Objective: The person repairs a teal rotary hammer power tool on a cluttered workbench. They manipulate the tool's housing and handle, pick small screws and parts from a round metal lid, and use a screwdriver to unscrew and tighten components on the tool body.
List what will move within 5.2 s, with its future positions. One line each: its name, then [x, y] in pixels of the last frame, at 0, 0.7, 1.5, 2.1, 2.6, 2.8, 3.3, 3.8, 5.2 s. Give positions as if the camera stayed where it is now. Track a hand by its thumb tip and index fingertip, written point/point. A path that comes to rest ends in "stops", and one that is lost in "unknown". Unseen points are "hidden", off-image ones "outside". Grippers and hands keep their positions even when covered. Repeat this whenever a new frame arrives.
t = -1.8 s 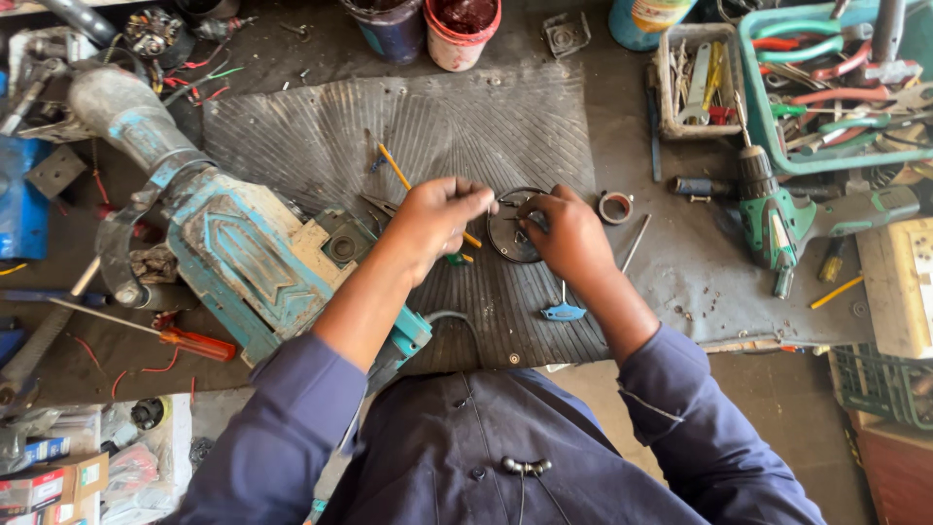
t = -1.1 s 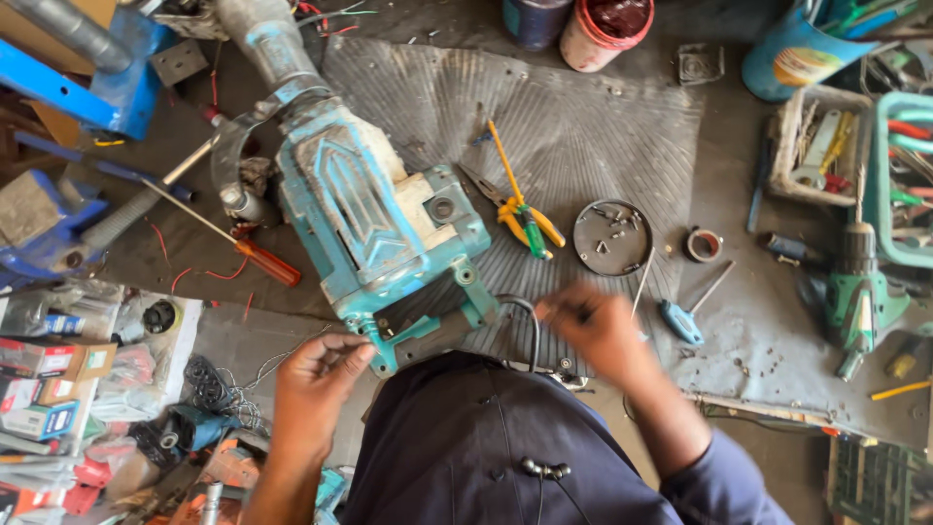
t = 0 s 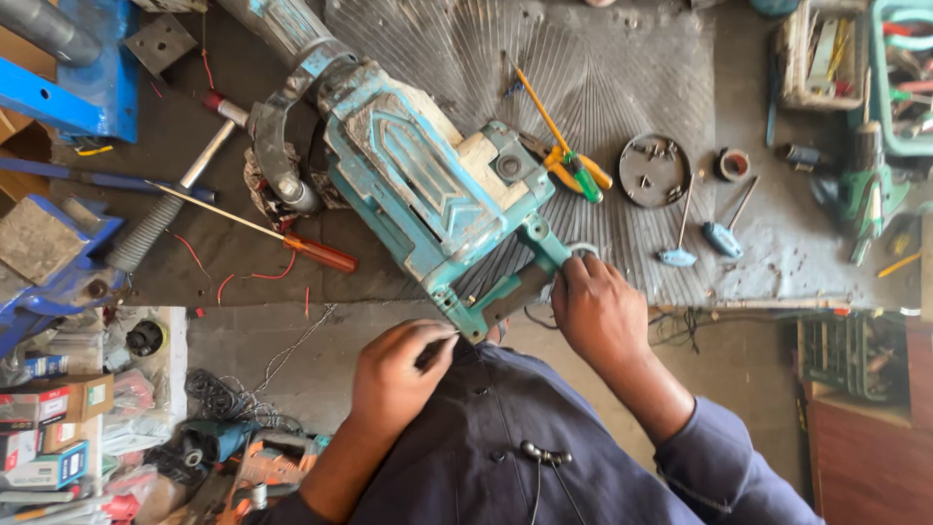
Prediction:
small dark screw: hidden [541, 345] [505, 349] [507, 348] [518, 336] [524, 326] hidden hidden hidden
left hand: [451, 340]/[445, 327] [468, 348]/[469, 338] [463, 351]/[466, 340] [458, 350]/[464, 337] [452, 353]/[454, 342] [454, 351]/[455, 340] [450, 347]/[439, 338] [435, 362]/[433, 346] [393, 358]/[393, 343]
right hand: [557, 279]/[570, 277] [545, 347]/[527, 339] [517, 363]/[508, 336] [513, 355]/[505, 330] [523, 343]/[512, 319] [527, 333]/[515, 312] [561, 313]/[553, 293] [561, 309]/[551, 294] [549, 265]/[548, 235]

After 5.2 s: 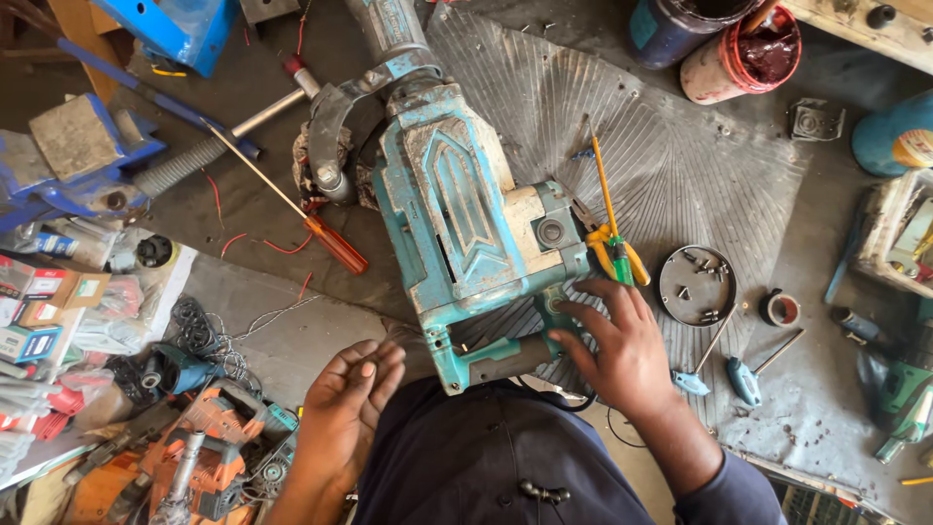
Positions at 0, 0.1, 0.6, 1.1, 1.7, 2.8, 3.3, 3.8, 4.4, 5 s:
left hand: [368, 369]/[374, 353] [378, 367]/[390, 358] [411, 360]/[414, 348] [433, 356]/[425, 343] [421, 377]/[422, 353] [420, 383]/[409, 370] [416, 394]/[420, 372] [411, 378]/[385, 349] [393, 373]/[389, 349] [436, 370]/[418, 332]
right hand: [556, 337]/[566, 308] [558, 338]/[595, 287] [537, 366]/[566, 301] [573, 365]/[603, 316] [602, 364]/[622, 335] [659, 299]/[672, 286] [656, 302]/[662, 294] [659, 308]/[652, 292] [666, 318]/[654, 303] [644, 341]/[647, 324]

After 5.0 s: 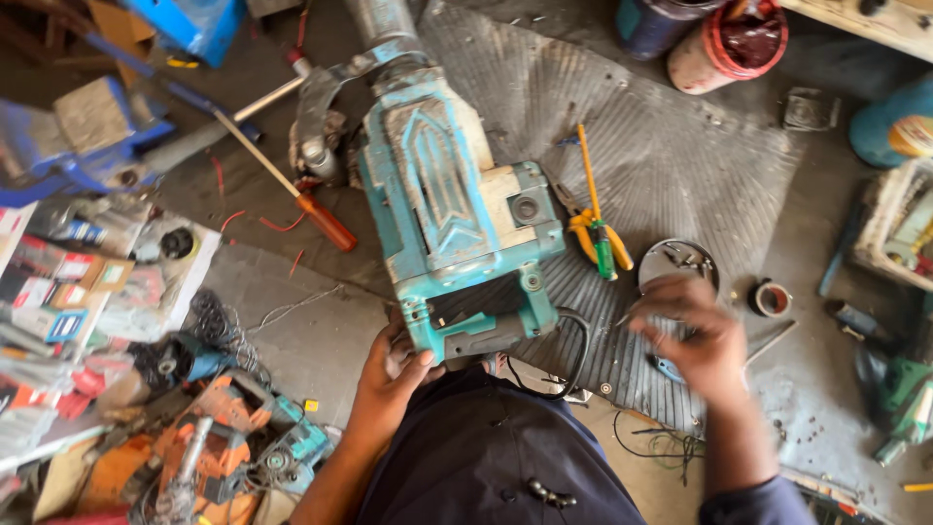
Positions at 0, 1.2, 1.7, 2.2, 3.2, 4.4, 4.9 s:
long screwdriver with red-orange handle: [308, 203] [308, 203] [308, 203] [224, 172] [528, 271] [511, 334] [356, 231]
left hand: [425, 355]/[412, 319] [322, 263]/[316, 224] [320, 205]/[339, 189] [290, 248]/[330, 221] [522, 277]/[500, 189] [468, 274]/[494, 262] [321, 163]/[346, 145]
right hand: [628, 328]/[632, 311] [483, 368]/[484, 361] [453, 397]/[472, 351] [498, 364]/[535, 345] [510, 311]/[524, 284] [519, 363]/[521, 343] [612, 368]/[608, 357]

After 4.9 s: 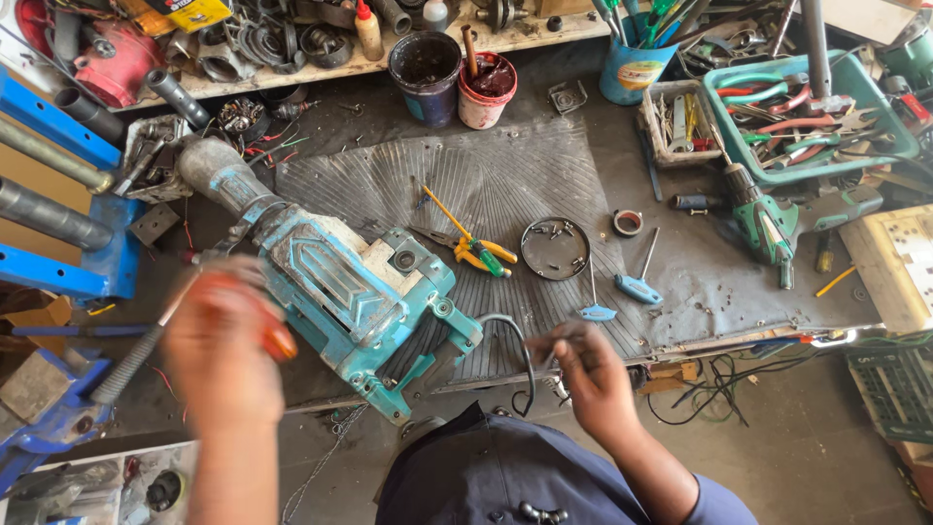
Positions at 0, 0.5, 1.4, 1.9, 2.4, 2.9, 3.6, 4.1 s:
long screwdriver with red-orange handle: [274, 340] [456, 347] [475, 355] [409, 320] [422, 321] [421, 323] [418, 327] [418, 332]
left hand: [224, 306]/[243, 288] [399, 340]/[402, 325] [459, 363]/[455, 347] [377, 324]/[304, 294] [424, 323]/[390, 280] [421, 321]/[387, 278] [417, 325]/[386, 283] [416, 334]/[385, 293]
right hand: [556, 341]/[549, 335] [593, 336]/[596, 328] [566, 340]/[569, 333] [479, 363]/[479, 334] [470, 350]/[486, 319] stops

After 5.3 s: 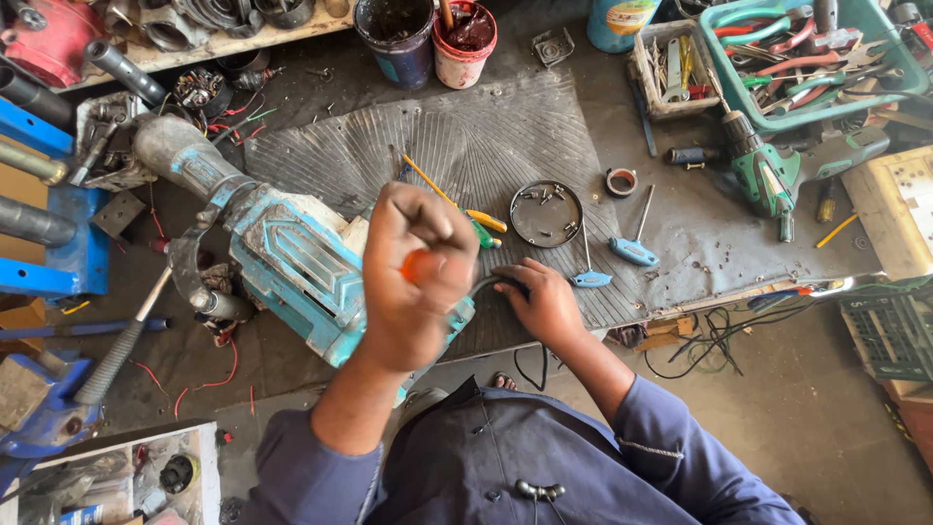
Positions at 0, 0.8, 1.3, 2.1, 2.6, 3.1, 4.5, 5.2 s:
long screwdriver with red-orange handle: [421, 270] [446, 282] [454, 276] [458, 276] [452, 288] [451, 299] hidden hidden
left hand: [460, 254]/[445, 225] [432, 238]/[457, 208] [489, 280]/[483, 227] [481, 286]/[506, 244] [456, 269]/[457, 301] [476, 267]/[474, 302] [435, 265]/[461, 266] [475, 270]/[454, 302]
right hand: [495, 287]/[497, 269] [471, 308]/[459, 288] [463, 320]/[479, 268] [459, 297]/[461, 264] [462, 321]/[464, 294] [483, 316]/[477, 325] [459, 293]/[459, 322] [465, 294]/[471, 316]

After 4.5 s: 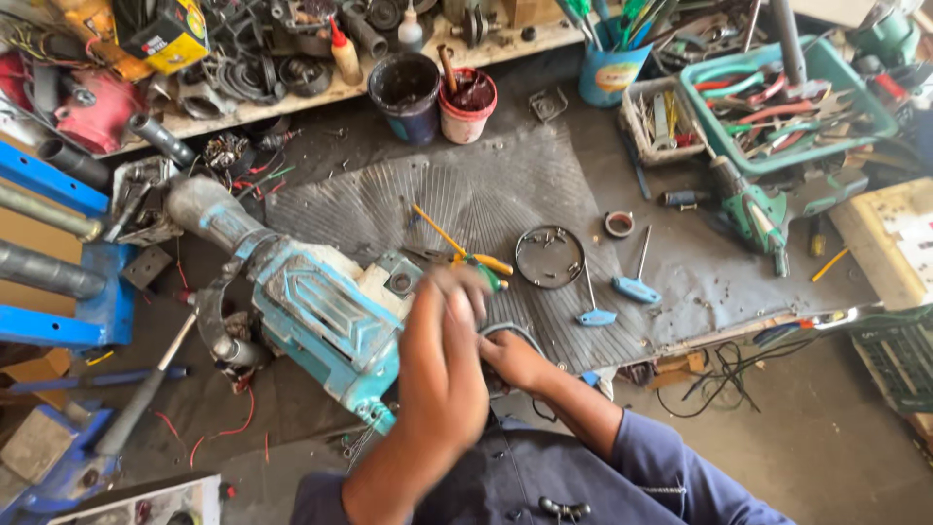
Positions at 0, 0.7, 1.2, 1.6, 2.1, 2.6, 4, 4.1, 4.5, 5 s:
long screwdriver with red-orange handle: hidden hidden hidden [451, 324] hidden hidden [420, 305] [417, 304] [367, 283] [368, 289]
left hand: [449, 310]/[472, 309] [486, 312]/[467, 344] [457, 285]/[482, 289] [436, 260]/[454, 295] [458, 301]/[475, 300] [452, 298]/[473, 292] [453, 318]/[392, 249] [450, 320]/[389, 252] [382, 274]/[322, 236] [381, 281]/[327, 244]
right hand: [468, 335]/[469, 364] [474, 336]/[480, 357] [475, 335]/[475, 349] [469, 333]/[494, 363] [468, 347]/[464, 351] [470, 341]/[461, 350] [471, 348]/[484, 367] [471, 353]/[479, 367] [474, 364]/[475, 366] [474, 363]/[476, 365]

